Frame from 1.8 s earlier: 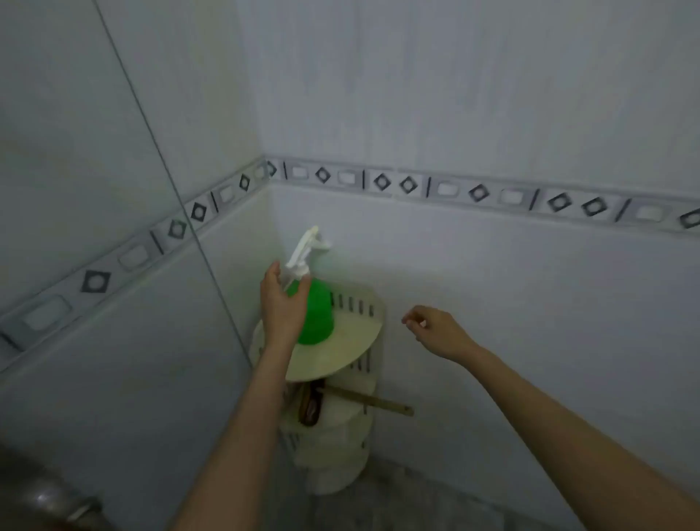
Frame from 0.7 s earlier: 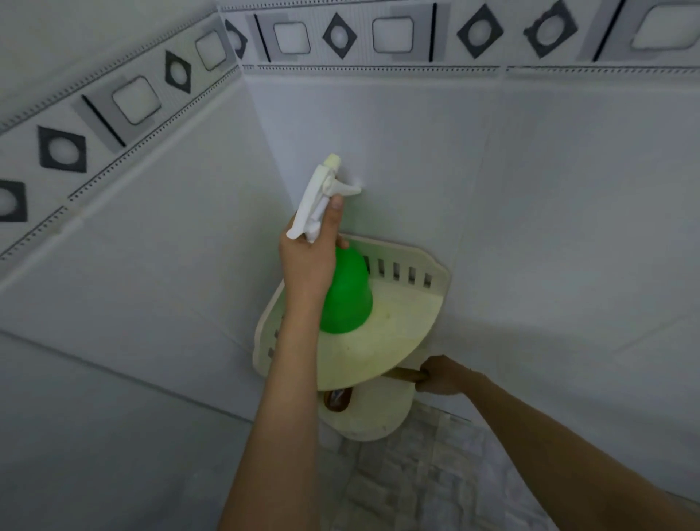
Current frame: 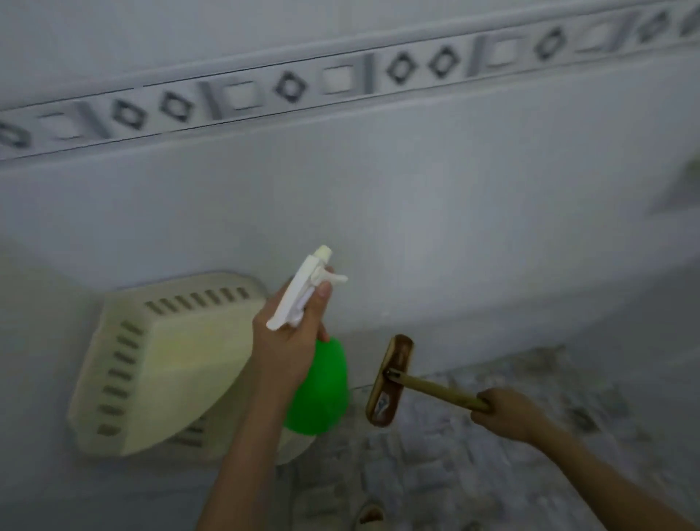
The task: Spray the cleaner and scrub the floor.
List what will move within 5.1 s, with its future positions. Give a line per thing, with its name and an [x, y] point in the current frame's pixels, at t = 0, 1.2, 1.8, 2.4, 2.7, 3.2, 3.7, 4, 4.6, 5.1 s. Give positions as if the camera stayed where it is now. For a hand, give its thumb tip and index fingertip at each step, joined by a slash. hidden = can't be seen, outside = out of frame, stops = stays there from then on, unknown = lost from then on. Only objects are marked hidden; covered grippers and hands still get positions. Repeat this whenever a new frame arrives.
green spray bottle with white trigger: [317, 367] [521, 420] [493, 423] [498, 423] [498, 420] [504, 417] stops
brown scrub brush with wooden handle: [413, 383] [629, 431] [598, 427] [603, 434] [599, 432] [596, 432] [599, 431] [600, 434] [594, 434] [601, 429]
left hand: [323, 289]/[328, 282] [576, 411]/[565, 414] [542, 410]/[528, 419] [547, 408]/[536, 420] [542, 399]/[537, 411] [543, 395]/[545, 405] stops
right hand: [472, 414]/[486, 419] [622, 452]/[620, 460] [601, 445]/[598, 450] [604, 451]/[604, 448] [591, 449]/[595, 434] [594, 454]/[601, 433] [595, 448]/[603, 433] [595, 448]/[604, 431] [591, 449]/[600, 429] [594, 427]/[615, 424]

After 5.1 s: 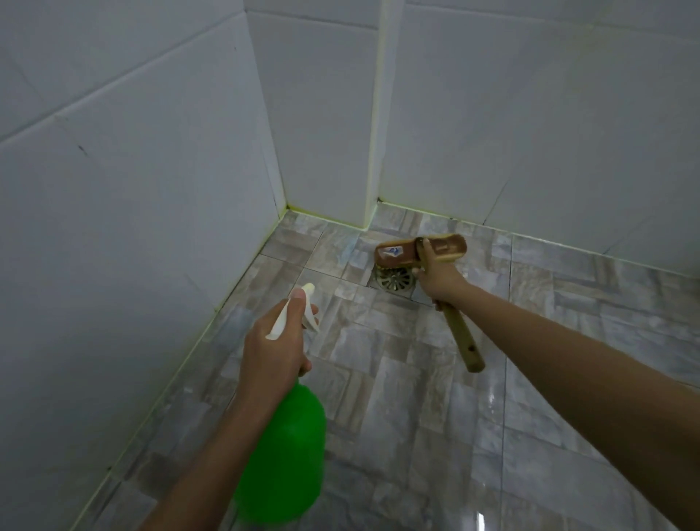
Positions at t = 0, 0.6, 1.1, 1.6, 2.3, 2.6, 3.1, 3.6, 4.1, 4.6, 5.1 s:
green spray bottle with white trigger: [290, 422] [286, 403] [297, 397] [305, 387] [307, 377] [311, 374] [315, 377] [315, 372] [310, 351] [310, 345] [312, 339]
brown scrub brush with wooden handle: [427, 258] [419, 264] [420, 266] [429, 254] [438, 252] [439, 255] [428, 268] [434, 265] [439, 239] [413, 214] [413, 221]
left hand: [294, 287]/[322, 309] [286, 275]/[311, 291] [298, 273]/[324, 288] [300, 266]/[324, 289] [296, 258]/[329, 272] [299, 256]/[332, 268] [305, 263]/[336, 278] [302, 260]/[335, 267] [302, 248]/[332, 262] [294, 243]/[323, 255] [293, 240]/[325, 248]
right hand: [417, 268]/[429, 237] [400, 254]/[414, 231] [406, 267]/[410, 258] [413, 256]/[422, 244] [421, 251]/[430, 239] [423, 255]/[432, 244] [415, 271]/[420, 251] [419, 263]/[428, 245] [433, 259]/[443, 224] [403, 223]/[410, 212] [407, 232]/[420, 206]

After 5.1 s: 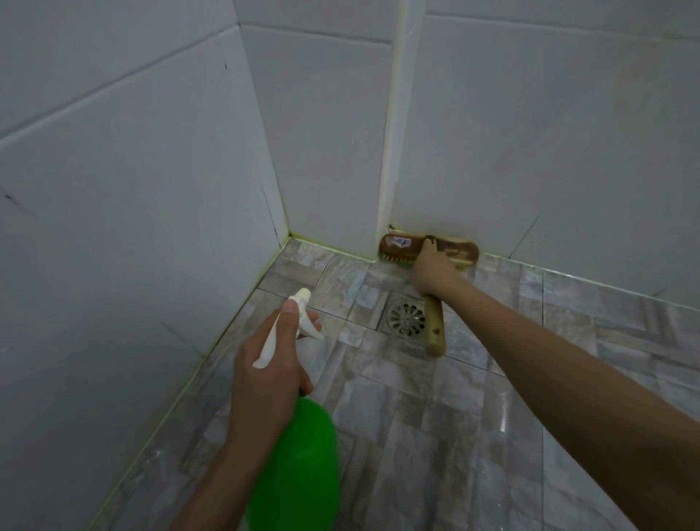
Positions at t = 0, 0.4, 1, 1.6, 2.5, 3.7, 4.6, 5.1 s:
green spray bottle with white trigger: [303, 436] [310, 434] [325, 374] [289, 403] [146, 490] [126, 493] [153, 469] [155, 426]
brown scrub brush with wooden handle: [430, 255] [438, 249] [467, 259] [422, 289] [292, 274] [267, 289] [335, 257] [336, 241]
left hand: [285, 298]/[323, 311] [288, 298]/[326, 310] [291, 293]/[320, 282] [238, 304]/[280, 299] [95, 353]/[158, 336] [57, 359]/[124, 335] [82, 352]/[155, 319] [88, 316]/[164, 300]
right hand: [424, 268]/[438, 238] [431, 261]/[445, 232] [453, 274]/[471, 241] [420, 306]/[420, 269] [310, 284]/[296, 250] [289, 293]/[290, 296] [335, 182]/[343, 163] [313, 241]/[323, 256]

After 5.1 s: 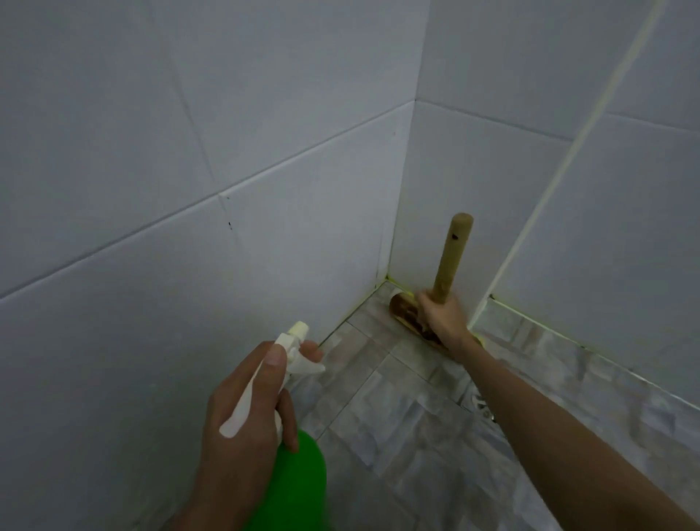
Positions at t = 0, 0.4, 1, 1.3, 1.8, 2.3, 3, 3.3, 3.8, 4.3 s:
green spray bottle with white trigger: [297, 465] [318, 400] [330, 404] [336, 401] [329, 405] [318, 401] [327, 394] [321, 401] [329, 398] [329, 395]
brown scrub brush with wooden handle: [440, 301] [433, 294] [446, 301] [417, 285] [447, 294] [460, 307] [438, 298] [419, 281] [449, 297] [455, 301]
left hand: [272, 346]/[316, 339] [298, 292]/[336, 293] [320, 304]/[353, 308] [327, 299]/[358, 297] [320, 297]/[353, 298] [307, 301]/[342, 300] [316, 294]/[348, 293] [310, 301]/[344, 301] [317, 297]/[349, 295] [314, 298]/[346, 294]
right hand: [416, 295]/[424, 313] [418, 275]/[424, 289] [431, 283]/[435, 297] [405, 267]/[408, 281] [436, 276]/[438, 290] [455, 284]/[454, 300] [424, 278]/[428, 289] [409, 264]/[410, 276] [435, 278]/[436, 290] [445, 283]/[449, 298]

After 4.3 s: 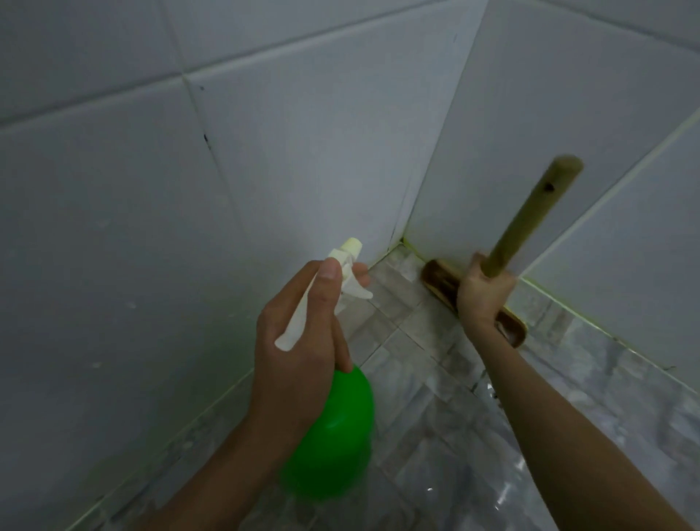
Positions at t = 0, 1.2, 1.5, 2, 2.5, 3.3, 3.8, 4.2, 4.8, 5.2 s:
green spray bottle with white trigger: [341, 403] [360, 407] [355, 410] [358, 405] [346, 413] [335, 500] [420, 441] [429, 408] [405, 410] [377, 404]
brown scrub brush with wooden handle: [487, 277] [477, 269] [501, 273] [450, 245] [451, 247] [498, 286] [532, 307] [539, 304] [530, 298] [506, 297]
left hand: [328, 265]/[373, 262] [355, 273]/[392, 279] [347, 276]/[386, 280] [356, 282]/[386, 295] [340, 274]/[380, 276] [359, 302]/[397, 308] [426, 267]/[460, 285] [414, 260]/[452, 272] [406, 266]/[429, 267] [365, 266]/[411, 272]
right hand: [476, 253]/[481, 272] [467, 247]/[472, 263] [490, 245]/[493, 266] [436, 219]/[436, 235] [439, 225]/[444, 241] [481, 255]/[477, 285] [532, 275]/[536, 293] [540, 276]/[558, 288] [536, 252]/[526, 267] [490, 271]/[490, 294]

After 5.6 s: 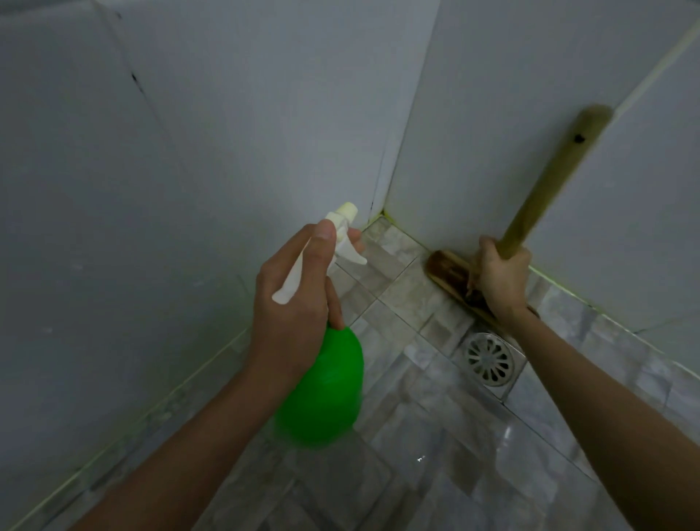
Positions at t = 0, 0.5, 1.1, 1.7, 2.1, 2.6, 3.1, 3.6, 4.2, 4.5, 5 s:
green spray bottle with white trigger: [330, 359] [320, 364] [248, 436] [230, 411] [240, 402] [245, 403] [238, 406] [194, 430] [175, 438] [186, 432] [144, 469]
brown scrub brush with wooden handle: [494, 267] [502, 272] [385, 244] [351, 254] [353, 245] [352, 236] [371, 222] [358, 227] [355, 230] [321, 258] [350, 238]
left hand: [321, 224]/[367, 229] [304, 232]/[351, 235] [233, 299]/[286, 293] [215, 287]/[273, 292] [227, 282]/[279, 287] [228, 288]/[279, 291] [211, 283]/[269, 283] [161, 304]/[224, 297] [143, 308]/[213, 304] [161, 296]/[224, 294] [109, 321]/[180, 307]
right hand: [483, 242]/[482, 262] [494, 245]/[490, 262] [387, 194]/[394, 219] [350, 222]/[357, 233] [346, 214]/[351, 231] [343, 209]/[344, 223] [360, 187]/[361, 203] [345, 194]/[346, 213] [341, 197]/[346, 215] [309, 228]/[317, 243] [341, 203]/[340, 216]

